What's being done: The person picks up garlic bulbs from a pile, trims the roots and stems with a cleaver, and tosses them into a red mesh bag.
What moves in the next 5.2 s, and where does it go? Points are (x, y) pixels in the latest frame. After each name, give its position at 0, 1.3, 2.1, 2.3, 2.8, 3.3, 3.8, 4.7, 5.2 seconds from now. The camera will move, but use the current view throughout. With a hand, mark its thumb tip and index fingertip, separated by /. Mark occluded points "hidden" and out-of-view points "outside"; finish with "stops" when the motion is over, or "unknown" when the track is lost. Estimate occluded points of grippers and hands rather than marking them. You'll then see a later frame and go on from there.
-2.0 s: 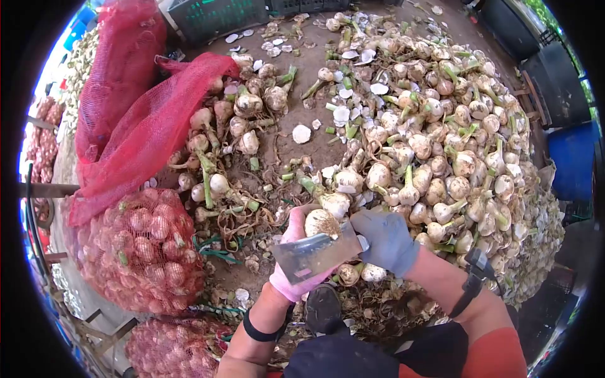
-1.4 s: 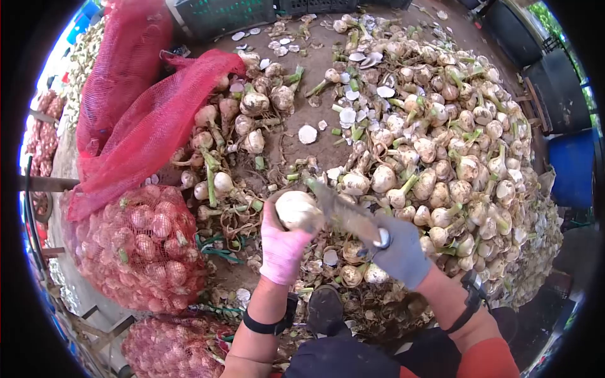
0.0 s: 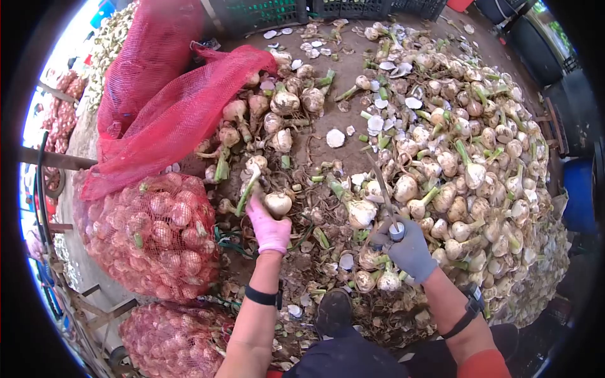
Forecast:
steel cleaver: (383, 192) (383, 194) (413, 213) (402, 172) (388, 192) (338, 241) (338, 274) (385, 240) (418, 196)
large round garlic bulb: (278, 203) (338, 233) (325, 232) (399, 215) (465, 195) stops
garlic bulb with thin stem: (255, 166) (255, 166) (255, 166) (255, 166) (296, 179) (342, 212) (356, 235) (318, 211) (375, 212)
left hand: (283, 217)/(261, 189) (359, 246)/(334, 208) (308, 222)/(345, 209) (384, 234)/(376, 186) (305, 191)/(295, 167) (362, 246)/(343, 205) (361, 253)/(357, 220) (326, 220)/(329, 211) (352, 214)/(354, 192)
right hand: (376, 240)/(382, 235) (400, 227)/(403, 211) (401, 235)/(406, 233) (393, 243)/(395, 237) (380, 242)/(385, 237) (380, 257)/(377, 237) (383, 262)/(382, 248) (388, 263)/(392, 250) (397, 237)/(404, 234)

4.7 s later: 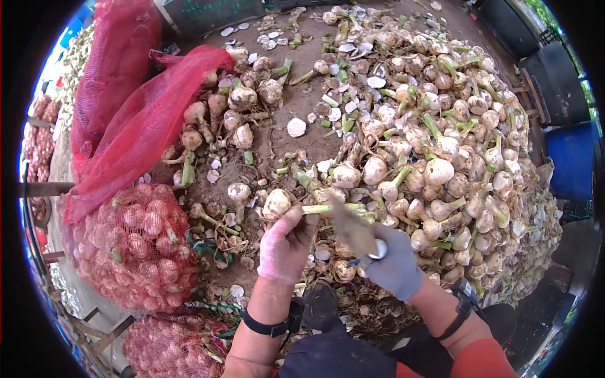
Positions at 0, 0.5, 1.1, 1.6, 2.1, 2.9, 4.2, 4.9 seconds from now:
steel cleaver: (353, 228) (386, 178) (333, 201) (299, 258) (362, 187) (376, 180) (368, 131) (368, 130)
loose red mesh bag: (147, 128) (147, 128) (147, 128) (147, 128) (147, 128) (147, 128) (147, 128) (164, 114)
garlic bulb with thin stem: (279, 204) (328, 200) hidden hidden hidden hidden hidden hidden
dirt-streaked garlic bulb: (239, 192) (239, 192) (279, 202) (310, 220) (316, 229) (288, 225) hidden hidden
left hand: (288, 213)/(291, 203) (310, 204)/(312, 181) (302, 220)/(281, 177) (336, 243)/(306, 198) (339, 242)/(318, 212) (288, 213)/(310, 203) (258, 89)/(245, 72) (172, 103)/(175, 93)
right hand: (359, 252)/(361, 237) (368, 222)/(375, 219) (349, 234)/(354, 224) (351, 259)/(343, 239) (380, 211)/(380, 198) (362, 230)/(366, 222) (346, 172)/(350, 170) (349, 174)/(353, 172)

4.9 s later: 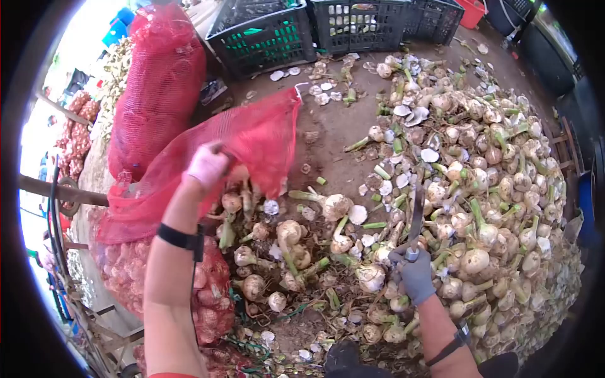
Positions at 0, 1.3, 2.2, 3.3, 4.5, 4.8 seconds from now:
steel cleaver: (417, 215) (413, 220) (415, 219) (336, 328) (370, 341) (371, 328)
loose red mesh bag: (210, 165) (157, 174) stops
small garlic bulb with stem: hidden (263, 126) (260, 131) (338, 323) (321, 328) (343, 340)
left hand: (219, 157)/(222, 146) (114, 205)/(110, 198) (265, 141)/(256, 126) (355, 336)/(346, 308) (339, 330)/(337, 311) (352, 335)/(361, 322)
right hand: (392, 257)/(396, 255) (389, 257)/(393, 255) (389, 256)/(394, 254) (371, 340)/(367, 328) (388, 352)/(392, 342) (387, 338)/(392, 329)

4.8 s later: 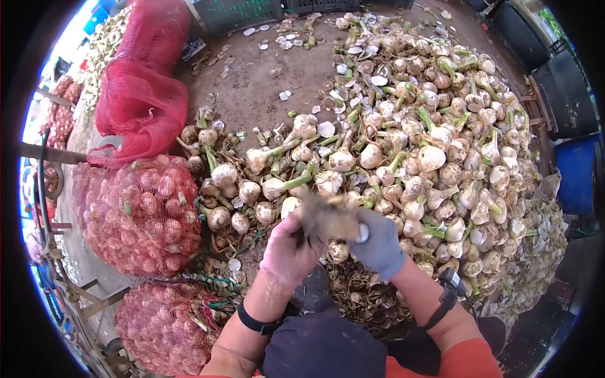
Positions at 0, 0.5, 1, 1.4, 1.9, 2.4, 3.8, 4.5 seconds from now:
steel cleaver: (329, 220) (367, 178) (363, 182) (319, 224) (342, 208) (335, 214) (313, 260) (381, 175)
garlic bulb with thick green stem: (274, 188) (264, 185) (285, 196) (297, 215) (300, 238) (315, 226) (321, 224) (351, 191)
left hand: (305, 215)/(314, 200) (287, 199)/(279, 171) (288, 207)/(280, 186) (296, 225)/(308, 202) (295, 222)/(316, 214) (321, 230)/(315, 210) (340, 245)/(320, 211) (358, 224)/(348, 185)
right hand: (348, 234)/(351, 222) (352, 224)/(359, 222) (350, 227)/(357, 225) (348, 238)/(352, 228) (356, 235)/(362, 228) (354, 235)/(356, 226) (353, 250)/(354, 236) (361, 221)/(367, 217)

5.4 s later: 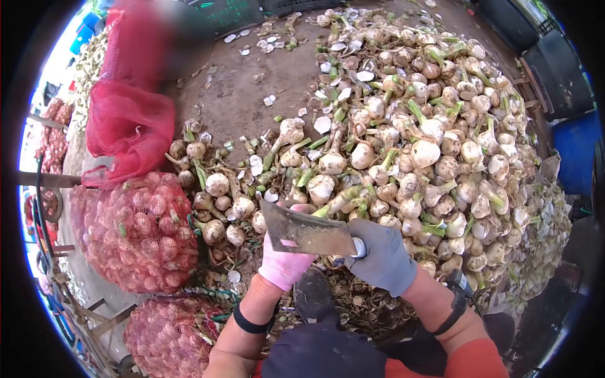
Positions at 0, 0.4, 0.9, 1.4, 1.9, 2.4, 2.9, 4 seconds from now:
steel cleaver: (308, 232) (327, 218) (340, 220) (300, 275) (369, 203) (368, 185) (364, 181) (297, 221)
garlic bulb with long stem: (301, 215) (296, 229) (294, 225) (313, 237) (300, 229) (451, 165) hidden hidden
garlic bulb with pale stem: (290, 158) (290, 158) (290, 158) (290, 158) (290, 158) (292, 157) (302, 182) hidden
large garlic bulb with stem: (291, 130) (291, 130) (291, 130) (291, 130) (291, 130) (291, 130) (291, 130) (311, 190)
left hand: (321, 233)/(309, 209) (302, 238)/(296, 210) (311, 241)/(288, 202) (335, 262)/(313, 218) (324, 242)/(304, 216) (297, 166)/(282, 147) (287, 176)/(305, 169) (333, 215)/(308, 165)
right hand: (346, 247)/(345, 231) (349, 244)/(355, 235) (343, 258)/(346, 246) (343, 269)/(341, 253) (353, 226)/(359, 223) (354, 236)/(358, 232) (352, 231)/(358, 227) (341, 229)/(343, 219)

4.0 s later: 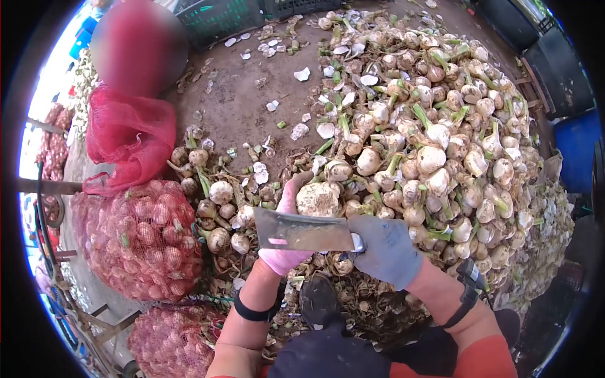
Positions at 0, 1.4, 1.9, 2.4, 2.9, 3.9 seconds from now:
steel cleaver: (304, 232) (306, 275) (336, 220) (362, 213) (358, 195) (327, 253)
large garlic bulb with stem: (319, 200) (313, 242) (284, 225) (287, 247) (455, 155) hidden
white garlic bulb: (221, 192) (221, 192) (221, 192) (221, 192) (213, 195) (292, 243)
left hand: (341, 226)/(315, 175) (336, 271)/(311, 226) (305, 237)/(274, 206) (272, 242)/(287, 231) (240, 196)/(223, 174) (320, 257)/(317, 249)
right hand: (349, 239)/(351, 229) (345, 258)/(343, 246) (349, 245)/(356, 235) (351, 239)/(358, 232) (350, 244)/(357, 241) (347, 261)/(350, 248)

